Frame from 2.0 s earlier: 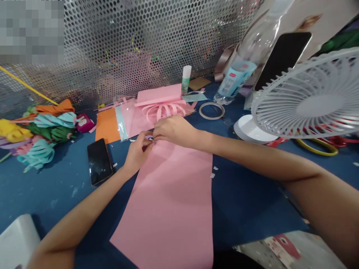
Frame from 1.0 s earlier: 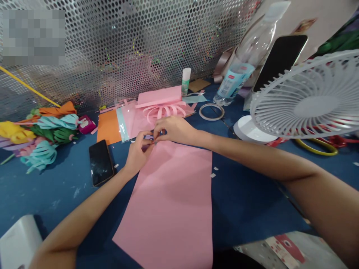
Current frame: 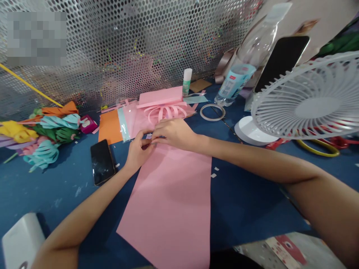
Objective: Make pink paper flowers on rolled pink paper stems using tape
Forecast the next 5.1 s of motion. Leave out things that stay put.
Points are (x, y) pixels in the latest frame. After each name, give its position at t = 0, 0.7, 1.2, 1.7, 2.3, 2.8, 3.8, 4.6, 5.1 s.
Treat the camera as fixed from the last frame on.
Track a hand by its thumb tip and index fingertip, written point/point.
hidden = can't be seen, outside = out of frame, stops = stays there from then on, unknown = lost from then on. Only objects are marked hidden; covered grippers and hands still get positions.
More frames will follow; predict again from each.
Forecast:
left hand: (154, 143)/(154, 134) (154, 144)/(153, 133) (154, 144)/(155, 136) (153, 143)/(155, 138) (154, 143)/(154, 136) (154, 143)/(154, 135) (155, 144)/(154, 134) (150, 140)/(152, 140) (148, 138)/(151, 138)

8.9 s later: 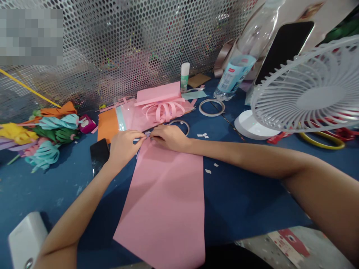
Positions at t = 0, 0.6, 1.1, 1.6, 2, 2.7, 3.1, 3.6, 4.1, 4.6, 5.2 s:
right hand: (155, 137)/(151, 138) (155, 137)/(151, 138) (155, 138)/(152, 139) (155, 138)/(151, 139) (155, 137)/(151, 139) (154, 139)/(151, 140) (153, 138)/(149, 139) (151, 138)/(148, 140) (149, 139)/(148, 138) (152, 133)/(150, 134) (153, 128)/(151, 131)

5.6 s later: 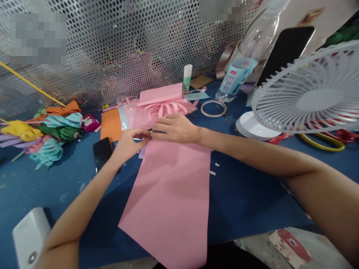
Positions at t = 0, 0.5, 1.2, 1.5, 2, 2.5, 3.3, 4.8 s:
large pink paper sheet: (171, 196) (171, 196) (137, 116) (140, 109) (138, 108) (134, 107) (144, 105) (139, 109)
left hand: (149, 138)/(153, 137) (150, 137)/(149, 139) (103, 40)/(114, 42) (109, 39)/(108, 44) (107, 46)/(109, 50) (113, 39)/(114, 41) (103, 22)/(107, 45) (113, 36)/(117, 45)
right hand: (156, 132)/(154, 133) (155, 130)/(152, 131) (106, 17)/(107, 32) (91, 16)/(103, 40) (109, 35)/(110, 40) (128, 29)/(113, 30) (102, 12)/(108, 33) (118, 23)/(121, 35)

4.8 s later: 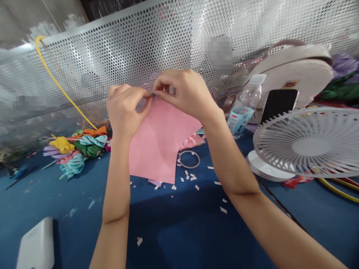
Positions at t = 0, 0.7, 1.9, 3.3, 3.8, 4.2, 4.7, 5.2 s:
large pink paper sheet: (158, 138) (164, 135) (156, 132) (160, 128) (161, 127) (153, 126) (157, 134) (152, 136)
left hand: (150, 98)/(151, 102) (146, 97)/(149, 96) (147, 90)/(151, 90) (151, 93)/(150, 92) (149, 90)/(151, 88) (148, 87)/(152, 91) (144, 90)/(147, 91) (149, 101)/(149, 99)
right hand: (155, 93)/(155, 97) (153, 90)/(150, 94) (151, 79)/(150, 89) (152, 83)/(153, 93) (151, 75)/(153, 84) (146, 79)/(145, 91) (153, 84)/(154, 89) (146, 96)/(148, 98)

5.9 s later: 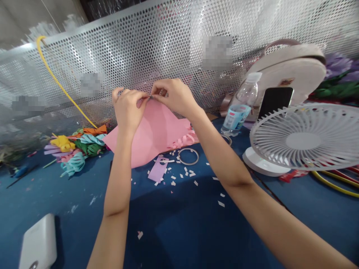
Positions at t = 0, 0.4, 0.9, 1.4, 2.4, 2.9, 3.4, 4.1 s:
large pink paper sheet: (149, 132) (156, 131) (158, 134) (162, 136) (158, 132) (160, 133) (156, 129) (153, 134)
left hand: (150, 98)/(150, 97) (145, 99)/(148, 101) (146, 100)/(149, 100) (148, 100)/(144, 109) (146, 97)/(148, 99) (148, 96)/(149, 98) (147, 95)/(149, 97) (148, 93)/(146, 104)
right hand: (155, 96)/(154, 98) (151, 96)/(151, 100) (152, 96)/(151, 99) (145, 97)/(143, 103) (154, 94)/(153, 98) (153, 93)/(151, 98) (152, 94)/(150, 97) (152, 93)/(148, 96)

